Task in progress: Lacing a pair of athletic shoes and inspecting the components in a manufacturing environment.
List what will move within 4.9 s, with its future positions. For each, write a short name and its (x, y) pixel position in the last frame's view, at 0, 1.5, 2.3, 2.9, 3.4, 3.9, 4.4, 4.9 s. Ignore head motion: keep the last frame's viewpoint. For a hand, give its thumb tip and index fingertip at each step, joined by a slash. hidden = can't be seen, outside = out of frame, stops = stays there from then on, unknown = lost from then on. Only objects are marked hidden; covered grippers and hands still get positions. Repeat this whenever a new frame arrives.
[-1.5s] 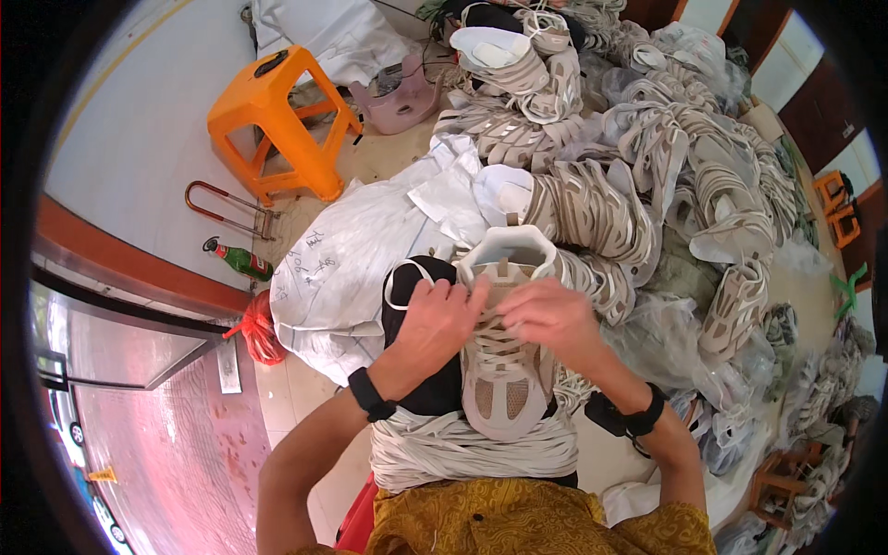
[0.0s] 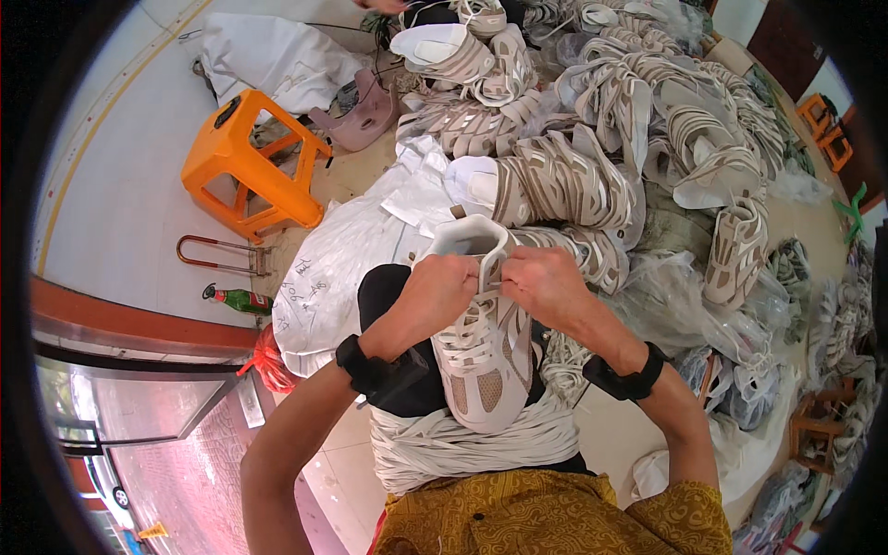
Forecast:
beige laced sneaker upper: (480, 333) (479, 318) (502, 307) (492, 244) (438, 183) (367, 207) (344, 213) (273, 202)
beige laced sneaker upper: hidden hidden hidden (469, 258) (458, 255) (420, 173) (375, 170) (317, 165)
white shoelace: (469, 333) (455, 305) (453, 325) (395, 313) (370, 294) (347, 251) (340, 253) (279, 247)
left hand: (472, 278)/(477, 277) (323, 182)/(324, 178) (458, 283)/(455, 252) (384, 262)/(385, 249) (354, 239)/(358, 238) (314, 211)/(330, 208) (318, 200)/(344, 194) (247, 185)/(266, 175)
right hand: (507, 285)/(514, 283) (531, 269)/(513, 242) (506, 332)/(500, 306) (524, 283)/(530, 249) (492, 263)/(493, 253) (451, 236)/(450, 191) (422, 277)/(371, 244) (384, 239)/(350, 209)

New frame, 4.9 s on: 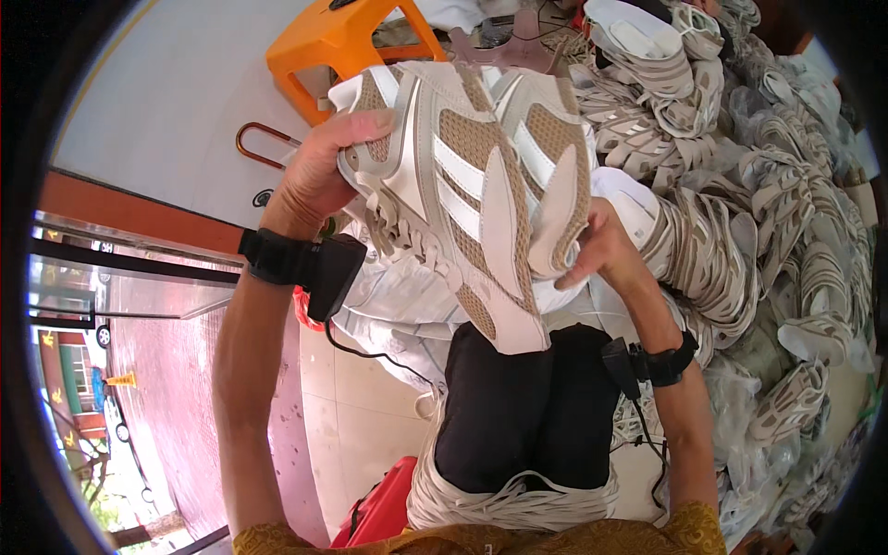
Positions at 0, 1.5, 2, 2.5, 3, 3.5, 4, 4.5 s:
beige laced sneaker upper: (447, 201) (433, 256) (439, 281) (388, 287) (385, 296) stops
beige laced sneaker upper: (544, 166) (482, 251) (470, 259) (411, 308) hidden hidden hidden hidden
beige unlaced sneaker upper: (623, 302) (623, 302) (623, 302) (623, 302) (623, 302) (612, 312) (649, 282) (719, 389)
left hand: (376, 117)/(409, 109) (421, 273)/(432, 255) (446, 282)/(455, 280) (347, 283)/(361, 274) (334, 297)/(334, 300) (306, 290)/(299, 286) (508, 404)/(532, 379) (645, 466)/(652, 423)
right hand: (563, 298)/(527, 224) (504, 275)/(494, 261) (499, 293)/(485, 285) (540, 296)/(528, 278) (617, 318)/(614, 297) (650, 298)/(651, 298) (706, 273)/(707, 278) (810, 324)/(795, 299)

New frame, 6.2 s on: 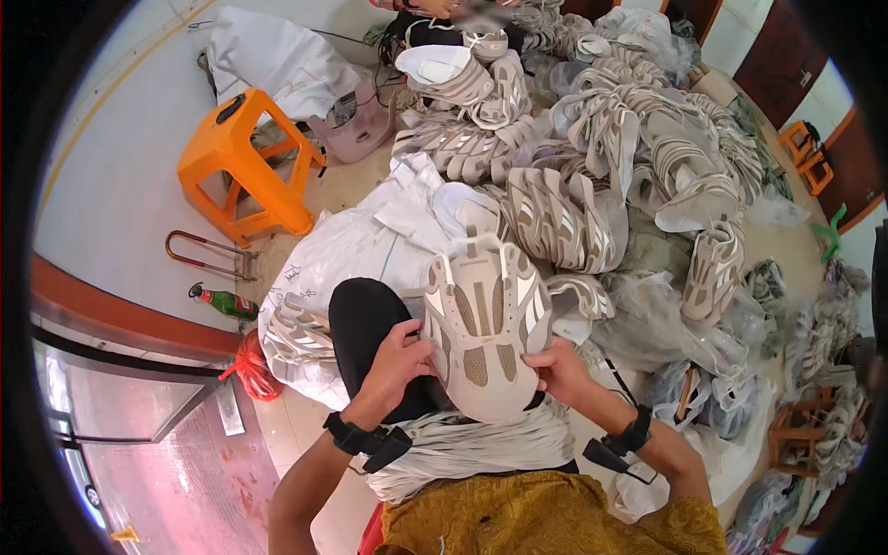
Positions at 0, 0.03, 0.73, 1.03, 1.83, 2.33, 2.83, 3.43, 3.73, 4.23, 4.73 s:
beige unlaced sneaker upper: (486, 326) (484, 327) (470, 338) (472, 341) (466, 325) (466, 325) (466, 325) (466, 325) (466, 325) (466, 325) (458, 324)
white shoelace: hidden hidden hidden (531, 412) (517, 413) (614, 367) (523, 387) (554, 340) (508, 349) (474, 382) (478, 381)
left hand: (429, 340)/(428, 327) (429, 342)/(427, 328) (461, 402)/(460, 362) (459, 402)/(457, 365) (493, 438)/(493, 422) (461, 467)/(446, 473) (517, 404)/(513, 419) (447, 420)/(451, 433) (470, 356)/(488, 377) (474, 360)/(497, 360) (467, 407)/(475, 396)
right hand: (524, 360)/(515, 348) (523, 359)/(515, 348) (520, 371)/(523, 372) (541, 420)/(541, 410) (544, 420)/(544, 413) (735, 277)/(737, 274) (537, 414)/(521, 393) (662, 262)/(655, 260) (564, 340)/(553, 315) (492, 389)/(490, 381) (472, 361)/(471, 351)

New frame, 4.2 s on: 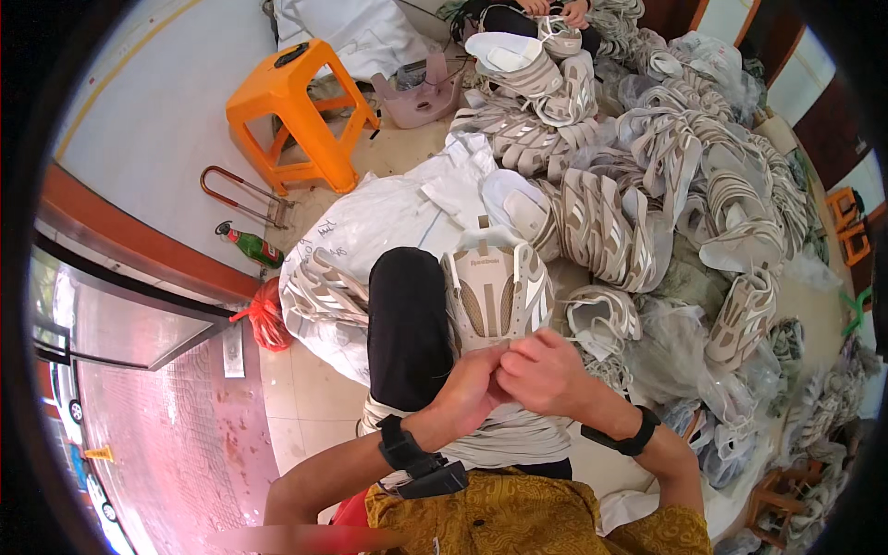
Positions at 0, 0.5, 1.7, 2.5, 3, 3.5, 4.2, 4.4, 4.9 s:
beige unlaced sneaker upper: (497, 298) (493, 309) (495, 310) (494, 318) (497, 317) (498, 315) (498, 315) (497, 315) (491, 312)
white shoelace: (497, 372) (500, 372) (496, 385) (496, 337) (500, 338) (507, 342) (506, 339) stops
left hand: (501, 349)/(525, 355) (483, 397)/(494, 387) (501, 382)/(514, 375) (457, 323)/(473, 304) (482, 365)/(493, 352) (491, 380)/(503, 360) stops
right hand: (514, 383)/(514, 375) (498, 350)/(500, 339) (497, 396)/(496, 381) (515, 335)/(517, 329) (515, 332)/(522, 332) (525, 326)/(530, 329) (518, 335)/(525, 334) (520, 332)/(524, 332) (512, 336)/(513, 334)

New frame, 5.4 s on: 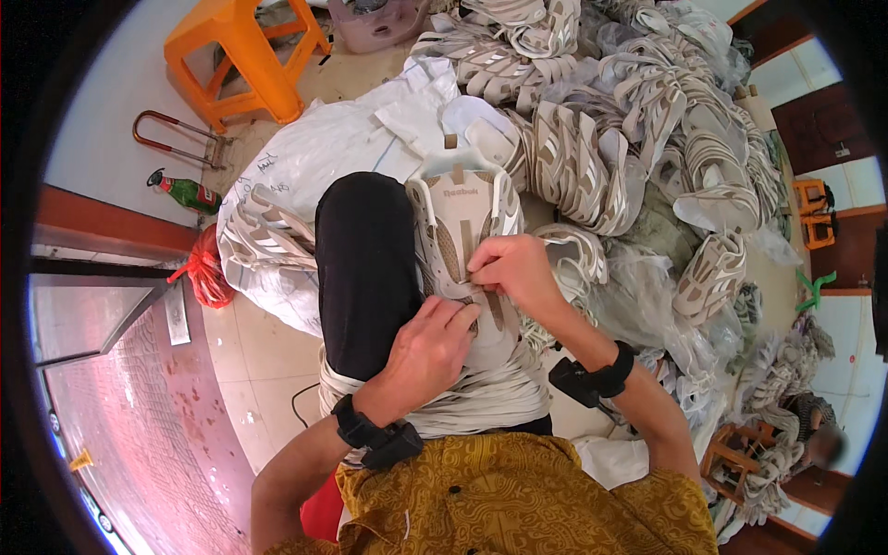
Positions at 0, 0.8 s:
left hand: (463, 334)/(476, 310) (454, 279)/(451, 272)

